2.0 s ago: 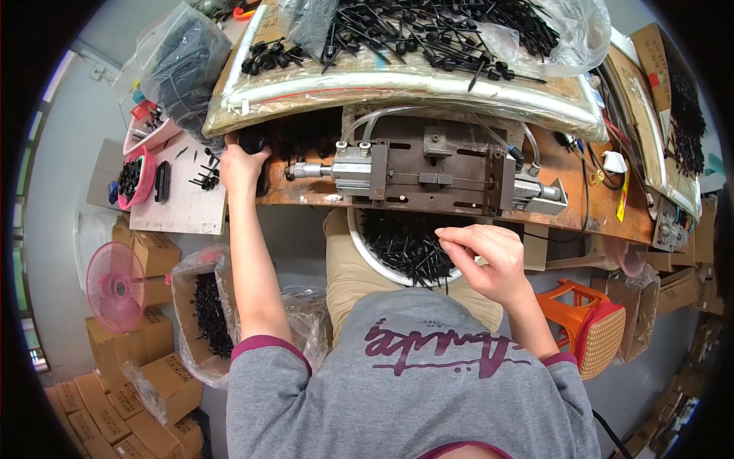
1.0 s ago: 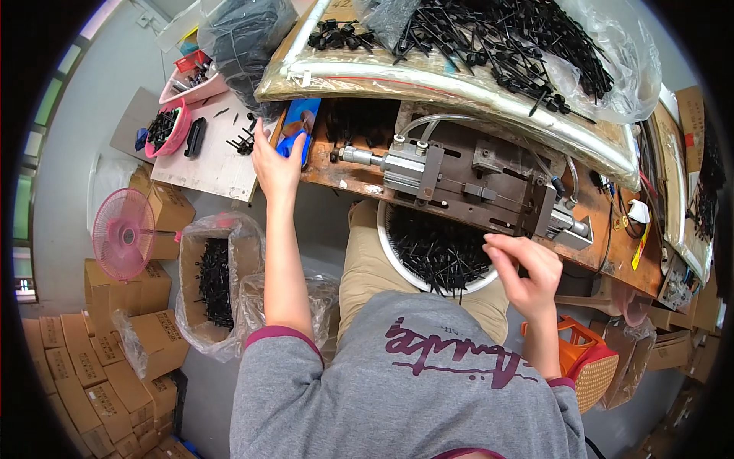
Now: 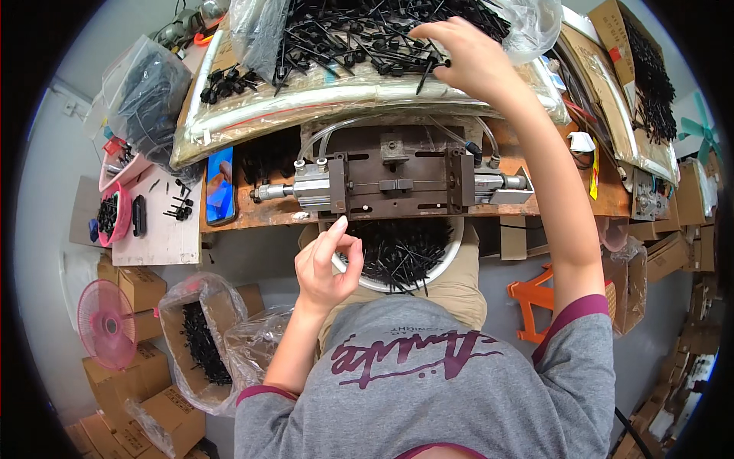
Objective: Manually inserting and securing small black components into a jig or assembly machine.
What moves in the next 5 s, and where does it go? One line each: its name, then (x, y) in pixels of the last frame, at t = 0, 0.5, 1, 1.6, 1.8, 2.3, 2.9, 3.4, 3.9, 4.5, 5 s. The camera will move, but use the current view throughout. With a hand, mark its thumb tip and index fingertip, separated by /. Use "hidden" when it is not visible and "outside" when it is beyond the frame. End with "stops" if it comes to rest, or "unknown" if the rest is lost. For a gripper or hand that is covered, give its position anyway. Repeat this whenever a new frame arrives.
bunch of black plastic stems: hidden (407, 46) (434, 28) (401, 49) (409, 29) (430, 23) (405, 182) (380, 177) (404, 201) (410, 200) (369, 188)
left hand: (355, 241)/(339, 217) (367, 250)/(359, 227) (380, 251)/(376, 228) (393, 254)/(387, 227) (393, 256)/(392, 230) (388, 246)/(369, 206) (415, 213)/(393, 156) (383, 181)/(395, 166) (395, 189)/(412, 197) (395, 190)/(411, 208) (363, 163)/(384, 193)
right hand: (441, 64)/(416, 33) (409, 64)/(398, 46) (425, 9)/(439, 8) (406, 69)/(412, 60) (397, 47)/(410, 38) (414, 14)/(416, 13) (389, 203)/(395, 189) (423, 181)/(427, 154) (425, 251)/(420, 231) (436, 260)/(430, 237) (433, 249)/(447, 232)

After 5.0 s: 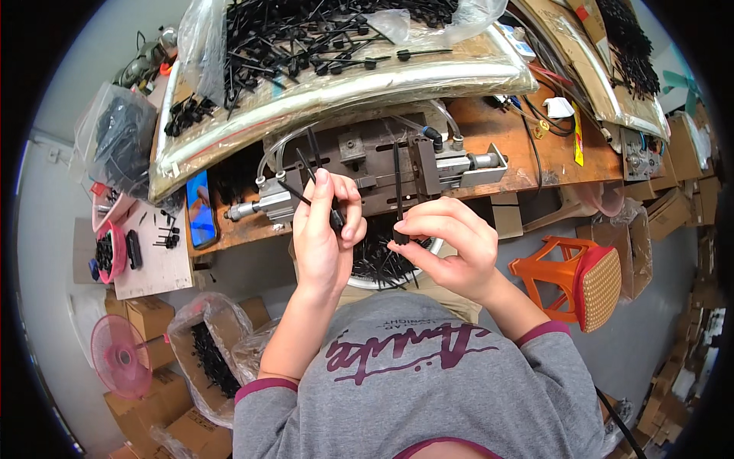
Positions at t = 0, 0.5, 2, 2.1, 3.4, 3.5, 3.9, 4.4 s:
bunch of black plastic stems: (322, 195) (318, 210) (304, 220) (303, 221) (318, 219) (321, 225) (293, 230) (315, 230)
black plastic stem: (399, 197) (391, 209) (361, 178) (360, 179) hidden hidden hidden hidden
black plastic stem: hidden hidden hidden hidden hidden (327, 200) (360, 180) (359, 179)
left hand: (313, 171)/(338, 197) (315, 176)/(343, 214) (303, 201)/(328, 201) (303, 201)/(328, 202) (327, 207)/(361, 201) (328, 208)/(362, 196) (300, 208)/(330, 201) (325, 216)/(348, 217)
right hand: (395, 246)/(404, 228) (391, 252)/(394, 236) (374, 225)/(374, 217) (375, 224)/(374, 217) (360, 253)/(341, 235) (363, 249)/(349, 232) (378, 230)/(373, 217) (376, 225)/(375, 216)

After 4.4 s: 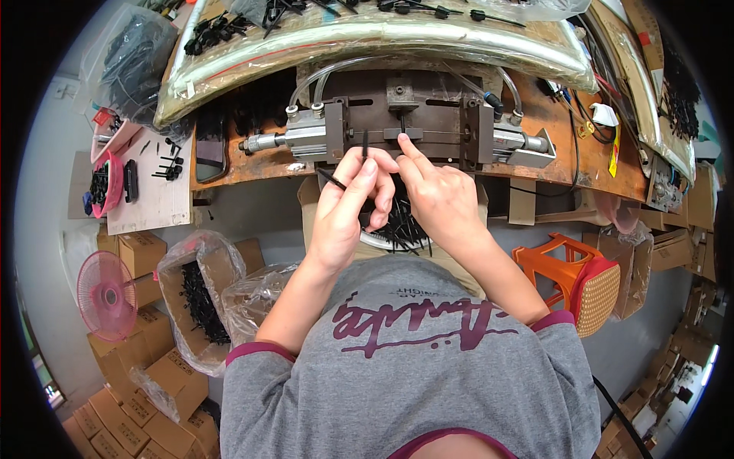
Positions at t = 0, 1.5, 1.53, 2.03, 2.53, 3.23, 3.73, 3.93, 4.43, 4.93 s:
black plastic stem: hidden (435, 184) (435, 184) (444, 179) (440, 180) (442, 180) (441, 186) (439, 187) (433, 188) (404, 134)
black plastic stem: hidden (362, 253) (362, 255) (365, 282) (366, 283) (370, 284) (364, 286) (363, 284) (362, 283) hidden
left hand: (368, 160)/(392, 166) (430, 246)/(433, 214) (431, 247)/(435, 216) (426, 252)/(432, 222) (427, 245)/(427, 219) (427, 246)/(424, 220) (428, 247)/(426, 220) (428, 243)/(425, 219) (424, 242)/(420, 215) (411, 188)/(404, 169)
right hand: (411, 182)/(413, 172) (455, 134)/(440, 146) (456, 133)/(441, 145) (467, 132)/(449, 143) (465, 137)/(446, 144) (468, 137)/(452, 143) (468, 145)/(450, 148) (463, 146)/(443, 148) (451, 152)/(438, 152) (456, 159)/(448, 149)

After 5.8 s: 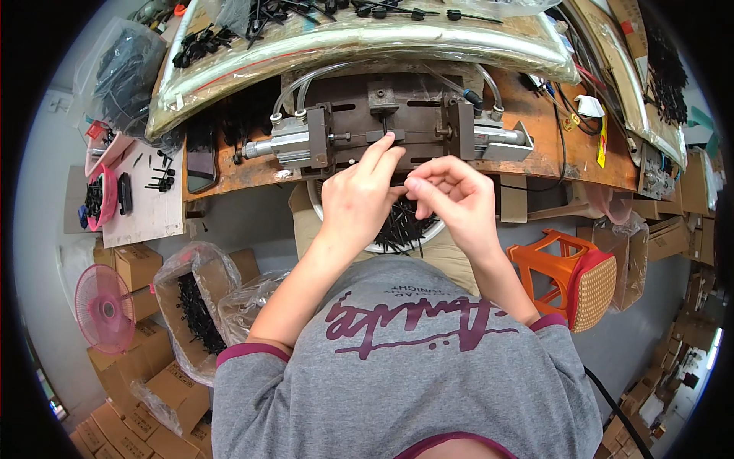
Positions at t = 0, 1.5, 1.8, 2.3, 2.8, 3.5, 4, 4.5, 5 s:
black plastic stem: hidden (434, 177) (432, 177) (427, 187) (423, 187) (422, 177) (403, 175) (382, 133) (383, 130)
left hand: (398, 183)/(397, 155) (413, 239)/(417, 217) (408, 238)/(415, 217) (410, 244)/(416, 221) (409, 243)/(414, 217) (408, 234)/(413, 209) (402, 222)/(402, 197) (386, 188)/(385, 172) (388, 182)/(387, 165)
right hand: (413, 185)/(412, 176) (455, 136)/(431, 144) (451, 138)/(429, 146) (445, 150)/(426, 161) (439, 151)/(419, 156) (425, 163)/(424, 168) (425, 164)/(413, 155) (435, 169)/(424, 166) (436, 172)/(426, 169)

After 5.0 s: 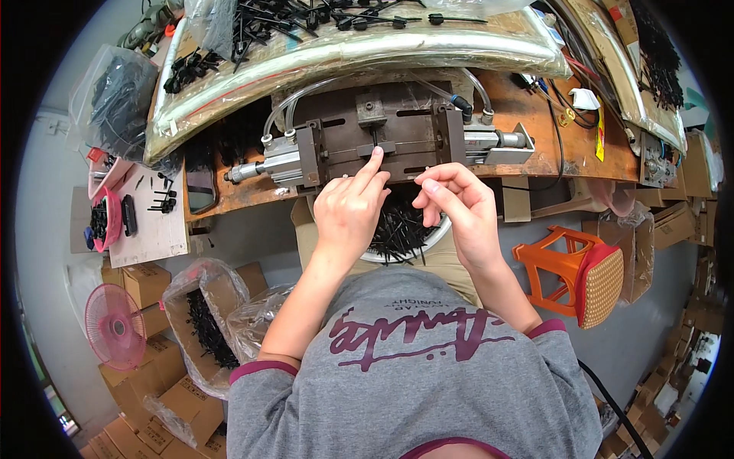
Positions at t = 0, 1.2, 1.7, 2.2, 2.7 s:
left hand: (383, 194)/(381, 177) (384, 190)/(380, 176) (380, 261)/(391, 238) (406, 244)/(426, 234) (388, 226)/(401, 203)
right hand: (428, 183)/(418, 179) (453, 182)/(443, 176) (450, 220)/(450, 232) (445, 231)/(446, 230) (436, 240)/(436, 238)

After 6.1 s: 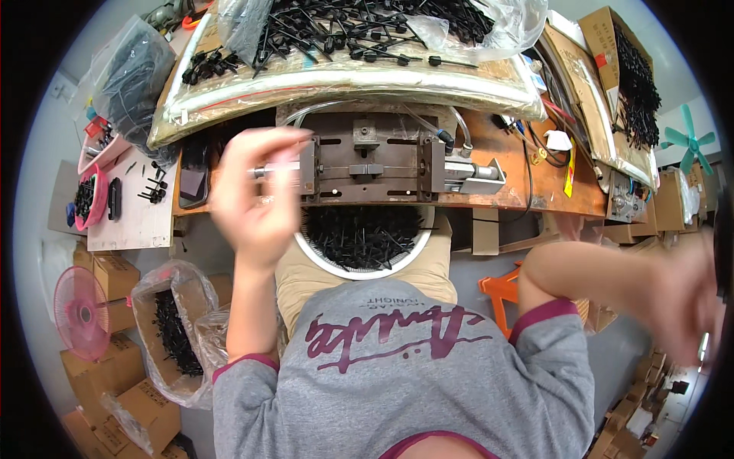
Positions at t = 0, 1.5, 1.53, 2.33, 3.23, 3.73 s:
black plastic stem: hidden (358, 167) (359, 166) (360, 167) (332, 188) (361, 205)
black plastic stem: (445, 62) (443, 83) (445, 85) (388, 184) (361, 163) hidden
left hand: (277, 153)/(279, 135) (360, 215)/(362, 200) (360, 212)/(361, 197) (359, 218)/(363, 201) (339, 230)/(335, 205) (356, 251)/(359, 228)

